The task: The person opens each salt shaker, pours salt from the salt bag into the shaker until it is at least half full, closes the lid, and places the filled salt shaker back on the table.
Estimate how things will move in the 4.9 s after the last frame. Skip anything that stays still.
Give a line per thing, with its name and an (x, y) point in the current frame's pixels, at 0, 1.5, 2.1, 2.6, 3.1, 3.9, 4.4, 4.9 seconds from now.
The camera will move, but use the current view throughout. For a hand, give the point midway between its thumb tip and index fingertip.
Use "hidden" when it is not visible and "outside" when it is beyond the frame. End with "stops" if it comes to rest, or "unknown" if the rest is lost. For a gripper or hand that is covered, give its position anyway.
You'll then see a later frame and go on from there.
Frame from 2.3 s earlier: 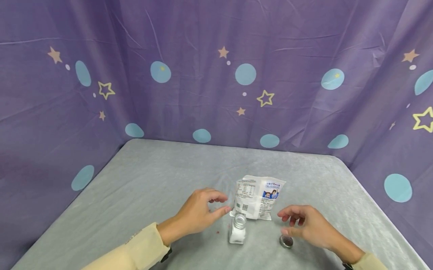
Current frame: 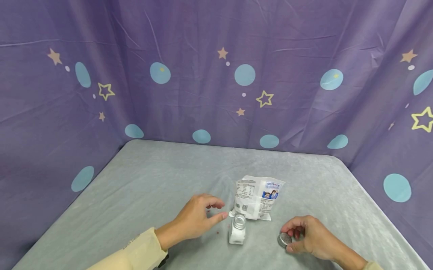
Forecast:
perforated metal shaker lid: (285, 240) (277, 230) (270, 229) (264, 226) (258, 224) (251, 221) (246, 220) (243, 220)
left hand: (222, 211) (231, 230) (234, 235) stops
right hand: (279, 242) (270, 234) (264, 232) (258, 229) (252, 227) (245, 224) (240, 223) (238, 223)

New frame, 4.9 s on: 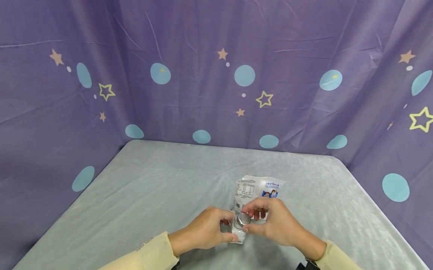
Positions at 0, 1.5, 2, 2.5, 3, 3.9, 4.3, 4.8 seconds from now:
perforated metal shaker lid: (243, 219) (240, 219) (241, 219) (245, 220) (251, 222) (254, 223) stops
right hand: (238, 222) (235, 223) (236, 224) (240, 225) (245, 226) (248, 227) stops

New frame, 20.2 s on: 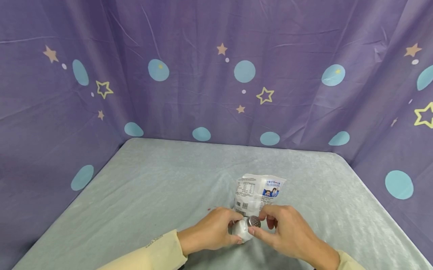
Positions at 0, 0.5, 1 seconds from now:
perforated metal shaker lid: (254, 222) (247, 220) (242, 220)

